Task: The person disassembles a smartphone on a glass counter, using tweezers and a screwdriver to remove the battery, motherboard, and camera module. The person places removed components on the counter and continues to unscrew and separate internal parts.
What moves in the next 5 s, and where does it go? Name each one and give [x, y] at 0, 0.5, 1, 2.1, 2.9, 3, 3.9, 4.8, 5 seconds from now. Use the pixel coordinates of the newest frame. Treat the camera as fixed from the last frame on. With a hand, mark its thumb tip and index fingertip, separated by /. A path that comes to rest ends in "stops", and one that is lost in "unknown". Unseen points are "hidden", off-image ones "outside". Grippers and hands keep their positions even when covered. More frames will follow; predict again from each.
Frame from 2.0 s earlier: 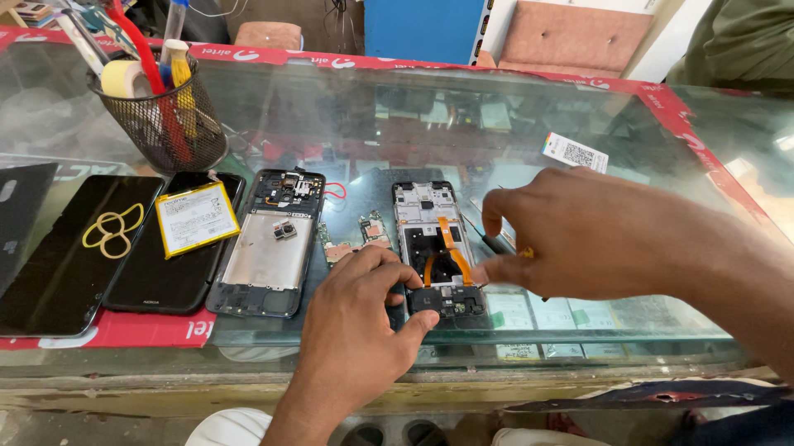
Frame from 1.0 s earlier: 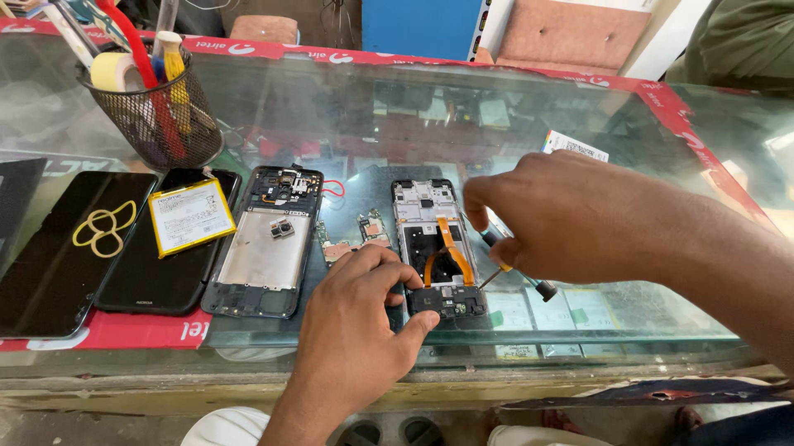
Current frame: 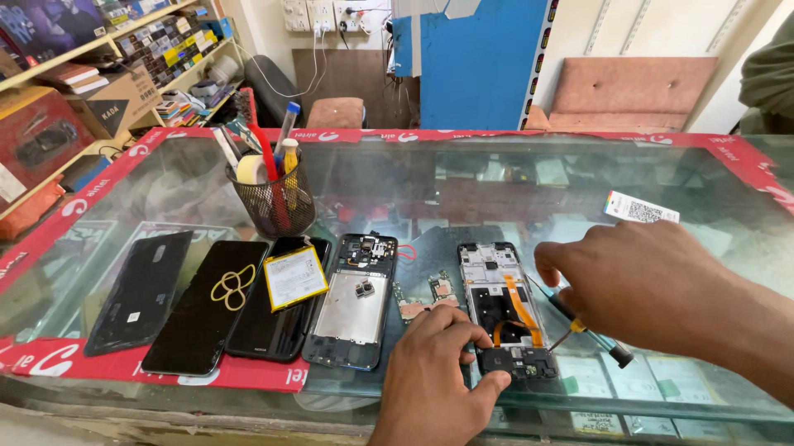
yellow screwdriver with an orange-tinted neck: [578, 325] [583, 331] [606, 280] [609, 301] stops
bright yellow screwdriver with a white cap: [290, 173] [290, 173] [290, 173] [298, 171] [314, 149] [308, 143] [663, 277] [607, 292] [599, 295]
left hand: [505, 379]/[483, 351] [499, 373]/[479, 345] [497, 374]/[477, 342] [521, 383]/[504, 348] [523, 329]/[521, 329] [524, 330]/[522, 329] [511, 370]/[490, 341] [502, 376]/[480, 348] [502, 375]/[480, 345]
right hand: [568, 304]/[566, 281] [568, 306]/[576, 289] [600, 280]/[596, 273] [307, 156]/[286, 131] [332, 129]/[327, 112] [331, 128]/[324, 104] [684, 281]/[712, 233] [604, 294]/[612, 242] [589, 295]/[606, 246]

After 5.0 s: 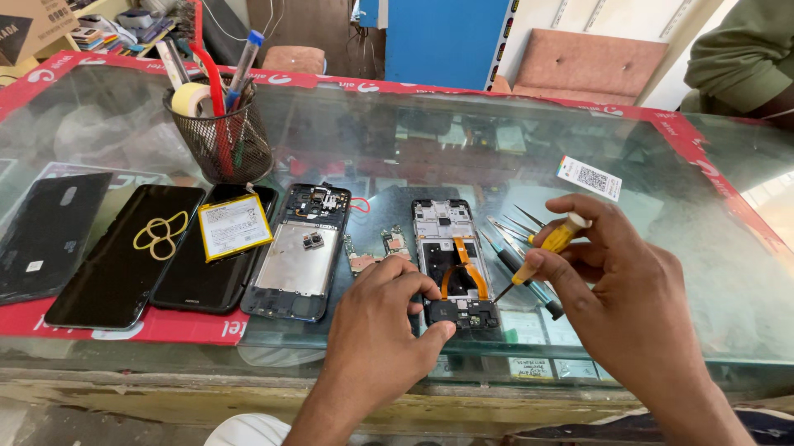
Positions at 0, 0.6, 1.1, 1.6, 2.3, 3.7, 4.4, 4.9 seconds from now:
bright yellow screwdriver with a white cap: [545, 251] [521, 281] [523, 282] [519, 288] [514, 296] [513, 296] [512, 294] [552, 216]
right hand: [535, 254]/[555, 207] [513, 265]/[561, 279] [520, 276]/[547, 271] [509, 275]/[557, 279] [529, 286]/[546, 282] [531, 283]/[547, 283] [529, 280]/[546, 284] [532, 236]/[522, 216]

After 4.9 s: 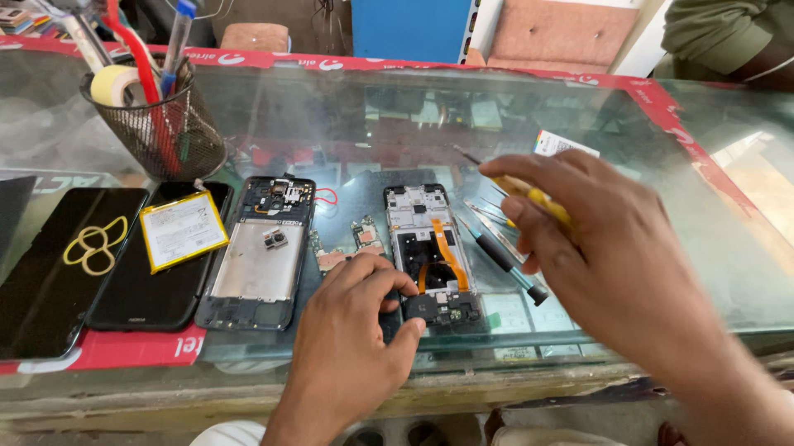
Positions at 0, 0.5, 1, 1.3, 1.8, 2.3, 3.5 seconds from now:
bright yellow screwdriver with a white cap: [531, 196] [531, 303] [529, 303] [526, 302] [529, 303] [560, 290] [557, 286]
left hand: [419, 325]/[407, 298] [402, 344]/[395, 309] [398, 351]/[387, 319] [396, 357]/[385, 320] [395, 342]/[389, 313] [408, 329]/[400, 304] [412, 327]/[403, 301]
right hand: [512, 219]/[501, 197] [474, 332]/[502, 283] [473, 340]/[499, 285] [474, 341]/[496, 284] [503, 325]/[506, 292] [541, 297]/[542, 288] [537, 293]/[543, 288]

